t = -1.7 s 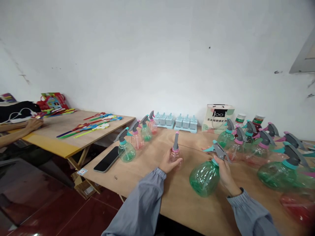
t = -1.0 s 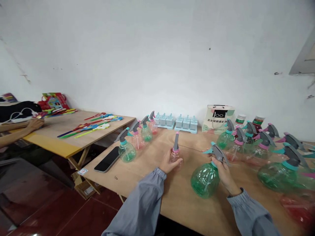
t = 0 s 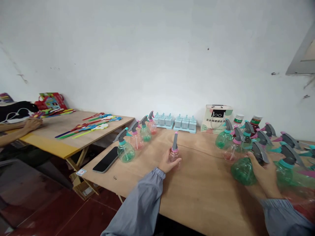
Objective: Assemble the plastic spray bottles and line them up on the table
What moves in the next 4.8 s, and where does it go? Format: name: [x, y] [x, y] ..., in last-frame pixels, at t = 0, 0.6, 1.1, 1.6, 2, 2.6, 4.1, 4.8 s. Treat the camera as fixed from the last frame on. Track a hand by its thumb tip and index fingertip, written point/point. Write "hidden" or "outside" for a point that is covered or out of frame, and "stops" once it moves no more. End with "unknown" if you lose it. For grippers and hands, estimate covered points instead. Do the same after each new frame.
pink spray bottle: [174, 155] [175, 155] [175, 156] [187, 171] [195, 174] [205, 174] [207, 177] [206, 174]
green spray bottle: [125, 150] [125, 150] [125, 150] [125, 150] [125, 150] [149, 158] [175, 155] [174, 154]
left hand: [181, 159]/[176, 149] [181, 159]/[176, 149] [182, 161]/[177, 149] [186, 174]/[190, 157] [119, 145]/[108, 144] [152, 150]/[149, 148] [180, 158]/[174, 146] [180, 159]/[174, 146]
right hand: [248, 152]/[251, 149] [245, 153]/[250, 149] [250, 166]/[267, 159] [185, 164]/[195, 147] [191, 163]/[195, 151] [204, 159]/[204, 162] [211, 156]/[206, 152] [211, 154]/[209, 154]

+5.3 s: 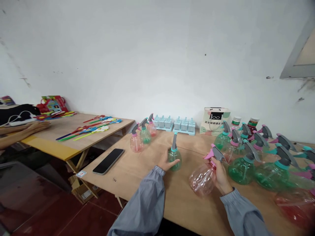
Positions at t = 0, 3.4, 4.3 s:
pink spray bottle: [205, 177] [262, 193] [262, 193]
green spray bottle: [174, 156] [183, 161] [198, 172]
left hand: [178, 160]/[173, 148] [182, 164]/[182, 151] [144, 145]/[134, 141]
right hand: [209, 156]/[206, 154] [214, 177]/[217, 167] [194, 160]/[194, 155]

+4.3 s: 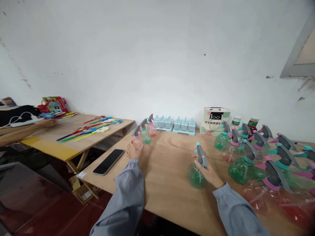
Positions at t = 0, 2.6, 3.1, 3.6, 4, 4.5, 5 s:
green spray bottle: [198, 172] [197, 173] [198, 172] [204, 165] [207, 159] [207, 152] [208, 136]
pink spray bottle: [137, 143] hidden [171, 151] stops
right hand: [194, 160]/[194, 155] [202, 154]/[199, 156] [202, 154]/[200, 154] [206, 151]/[205, 150] [208, 152]/[215, 145] [202, 154]/[213, 150] [202, 138]/[214, 138]

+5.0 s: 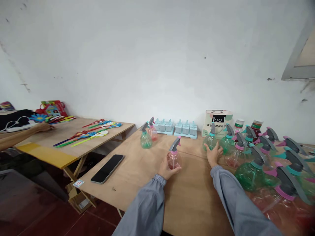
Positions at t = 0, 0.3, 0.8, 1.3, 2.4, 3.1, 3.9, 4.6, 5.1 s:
pink spray bottle: [173, 158] [173, 158] [185, 165] [193, 172] [207, 173] [205, 174] [206, 174] [208, 173] [221, 164]
green spray bottle: [146, 139] [146, 139] [146, 139] [144, 138] [180, 163] stops
left hand: [180, 168]/[171, 151] [180, 169]/[171, 151] [183, 168]/[181, 156] [149, 140]/[141, 136] [185, 169]/[175, 156] [184, 169]/[175, 156] stops
right hand: [205, 142]/[216, 142] [204, 143]/[218, 143] [193, 160]/[198, 151] [189, 161]/[195, 146] [213, 153]/[205, 150] [210, 154]/[207, 157] [213, 155]/[210, 155] [217, 153]/[212, 156] [216, 147]/[217, 148]

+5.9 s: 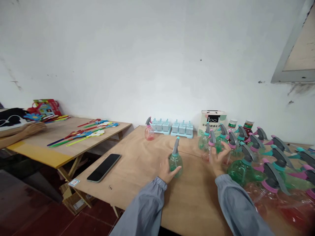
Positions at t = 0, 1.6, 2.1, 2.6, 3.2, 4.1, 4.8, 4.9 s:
green spray bottle: [175, 161] [193, 175] [194, 175] [199, 176] [198, 176] [197, 179] stops
pink spray bottle: [149, 132] [167, 157] [168, 160] stops
left hand: [179, 166]/[171, 154] [170, 159]/[164, 150] [174, 166]/[168, 153] stops
right hand: [212, 148]/[219, 142] [188, 162]/[187, 153] [189, 164]/[189, 163] [203, 156]/[199, 151] [203, 157]/[201, 157] [200, 160]/[197, 159] [197, 163]/[196, 162] [198, 163]/[197, 162]

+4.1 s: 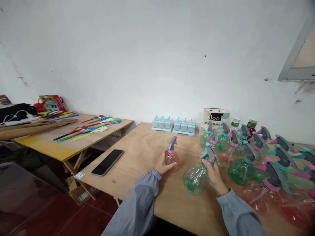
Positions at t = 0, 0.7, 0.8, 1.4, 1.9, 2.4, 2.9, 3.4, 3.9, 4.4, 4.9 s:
green spray bottle: [198, 176] [197, 176] [197, 176] [218, 167] stops
left hand: [175, 164]/[171, 150] [176, 163]/[171, 149] [176, 163]/[171, 149] [175, 164]/[172, 150] [178, 157]/[174, 139] [178, 154]/[178, 147] [178, 156]/[177, 153] [171, 147]/[170, 147] [170, 147]/[170, 146] [170, 148]/[170, 141] [170, 148]/[171, 146]
right hand: [202, 157]/[199, 156] [199, 160]/[198, 159] [199, 160]/[199, 159] [214, 154]/[218, 151] [214, 158]/[227, 152] [213, 163]/[221, 160] stops

